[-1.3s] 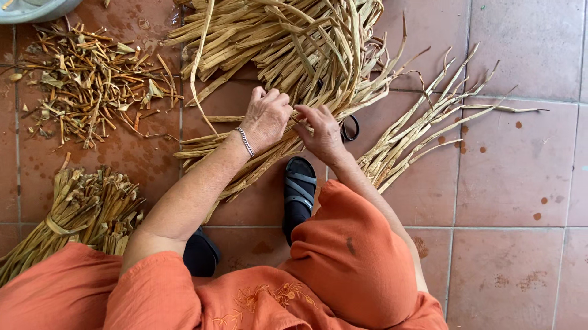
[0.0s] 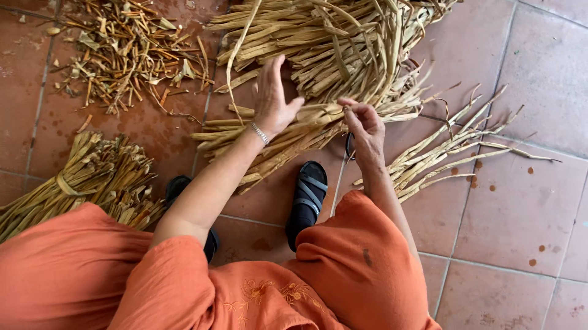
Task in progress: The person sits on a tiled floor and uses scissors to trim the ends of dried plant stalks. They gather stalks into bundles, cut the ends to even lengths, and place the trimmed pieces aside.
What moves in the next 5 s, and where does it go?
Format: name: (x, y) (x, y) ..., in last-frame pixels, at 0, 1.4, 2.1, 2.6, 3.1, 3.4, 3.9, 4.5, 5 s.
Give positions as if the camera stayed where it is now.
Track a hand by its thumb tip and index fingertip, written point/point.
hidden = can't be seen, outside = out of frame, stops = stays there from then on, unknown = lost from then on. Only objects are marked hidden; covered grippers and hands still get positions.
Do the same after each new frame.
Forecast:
single dried stalk: (347, 108) (420, 139) (446, 69) (430, 85) (414, 86) (362, 99) (382, 95) (493, 132) (437, 137)
left hand: (307, 100)/(290, 61) (248, 100)/(240, 90) (429, 85)/(417, 71) (362, 144)/(370, 144) (351, 131)/(352, 137) (340, 135)/(339, 140) (347, 139)/(345, 131) (317, 126)/(318, 124) (307, 117)/(309, 115)
right hand: (349, 113)/(348, 110) (486, 128)/(497, 122) (391, 102)/(413, 55) unknown

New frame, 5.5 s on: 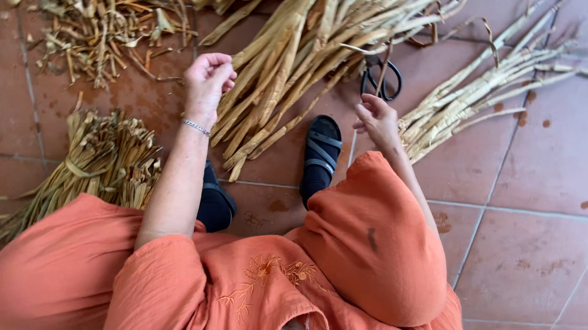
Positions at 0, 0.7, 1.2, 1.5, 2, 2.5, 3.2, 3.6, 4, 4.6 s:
small bunch of dried stalks: hidden (366, 78) (336, 63) (278, 33) (237, 16) (271, 31) (272, 32) (279, 42) (283, 48) (298, 52)
left hand: (232, 66)/(230, 61) (256, 103)/(254, 101) (274, 110)/(280, 112) (258, 94)/(263, 95) (241, 84)/(244, 83) (264, 105)/(250, 98) (263, 78)/(259, 78) (267, 80)/(262, 78) (275, 17)/(270, 15) (285, 105)/(283, 108)
right hand: (360, 104)/(366, 95) (381, 56)/(376, 61) (388, 8)/(378, 12) outside (307, 19)/(324, 28) (316, 6)/(331, 21) (301, 83)/(303, 79) (278, 98)/(279, 96) (286, 121)/(280, 108) (278, 119)/(277, 108)

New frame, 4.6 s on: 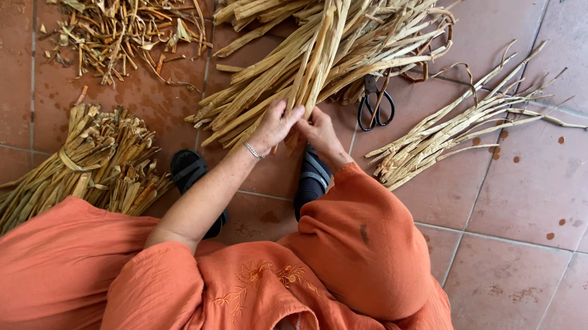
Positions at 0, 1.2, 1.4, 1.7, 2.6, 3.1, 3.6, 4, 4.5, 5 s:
small bunch of dried stalks: (320, 60) (391, 96) (376, 107) (385, 76) (372, 90) (560, 108) (494, 104) (465, 108) (488, 116) (484, 120)
left hand: (303, 106)/(298, 110) (326, 138)/(326, 135) (321, 147)/(318, 144) (264, 63)/(298, 71) (312, 127)/(303, 112) (372, 150)/(374, 119) (402, 140)/(391, 140) (392, 130)/(393, 125) (345, 130)/(346, 124) (312, 119)/(298, 89)
right hand: (294, 119)/(293, 109) (360, 123)/(326, 88) (334, 99)/(325, 90) (399, 37)/(396, 32) (382, 53)/(381, 51) outside (440, 139)/(429, 141) (403, 134)/(408, 126) (419, 139)/(440, 136) (357, 114)/(360, 107)

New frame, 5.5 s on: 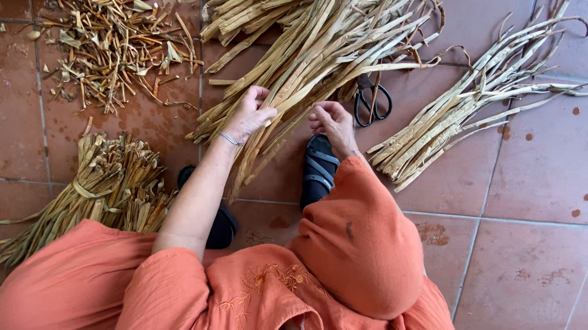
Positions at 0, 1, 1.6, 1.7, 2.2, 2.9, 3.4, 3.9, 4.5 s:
thick bunch of dried stalks: (294, 92) (326, 99) (277, 76) (274, 80) (283, 89) (269, 68) (295, 73) (297, 78) (321, 96)
left hand: (275, 112)/(269, 97) (299, 147)/(296, 130) (280, 102)/(282, 101) (278, 99)/(286, 99) (284, 107)/(286, 110) (278, 76)/(273, 73) (294, 103)/(287, 85) (300, 114)/(294, 98) (312, 132)/(303, 100)
right hand: (318, 108)/(316, 106) (349, 69)/(329, 59) (339, 85)/(337, 78) (323, 93)/(321, 86) (309, 83)/(306, 84) (290, 118)/(290, 105) (298, 139)/(295, 135) (341, 98)/(338, 97) (341, 97)/(322, 87)

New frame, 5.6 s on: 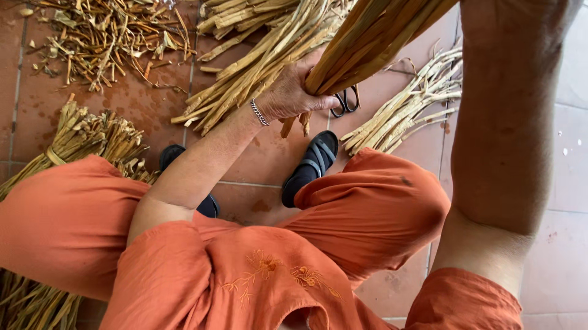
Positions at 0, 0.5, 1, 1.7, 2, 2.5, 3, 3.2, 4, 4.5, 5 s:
thick bunch of dried stalks: (354, 50) (342, 61) (279, 55) (255, 52) (271, 46) (260, 38) (221, 12) (247, 41) (249, 93) (244, 80) (206, 35)
left hand: (333, 108)/(335, 52) (334, 123)/(326, 53) (305, 48)/(307, 52) (282, 59)/(278, 36) (307, 72)/(303, 48) outside unknown

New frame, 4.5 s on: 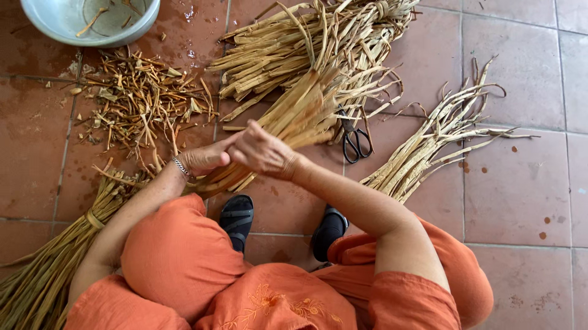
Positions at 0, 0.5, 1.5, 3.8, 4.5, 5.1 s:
black scissors: (353, 136) (353, 136) (353, 136) (353, 136) (350, 93) (76, 295)
thick bunch of dried stalks: (266, 133) (238, 100) (246, 133) (178, 121) (185, 124) (143, 144)
large loose pile of dried stalks: (335, 92) (335, 92) (335, 92) (345, 25) (340, 23) (340, 23)
left hand: (227, 156)/(253, 135) (249, 138)/(247, 113) (255, 142)/(260, 135) (197, 127)/(192, 115) (202, 128)/(205, 129) (162, 139)/(163, 126)
right hand: (243, 156)/(236, 148) (261, 113)/(277, 96) (266, 124)/(273, 123) (357, 49)/(345, 8) (359, 129)/(365, 125) (342, 110)/(337, 94)

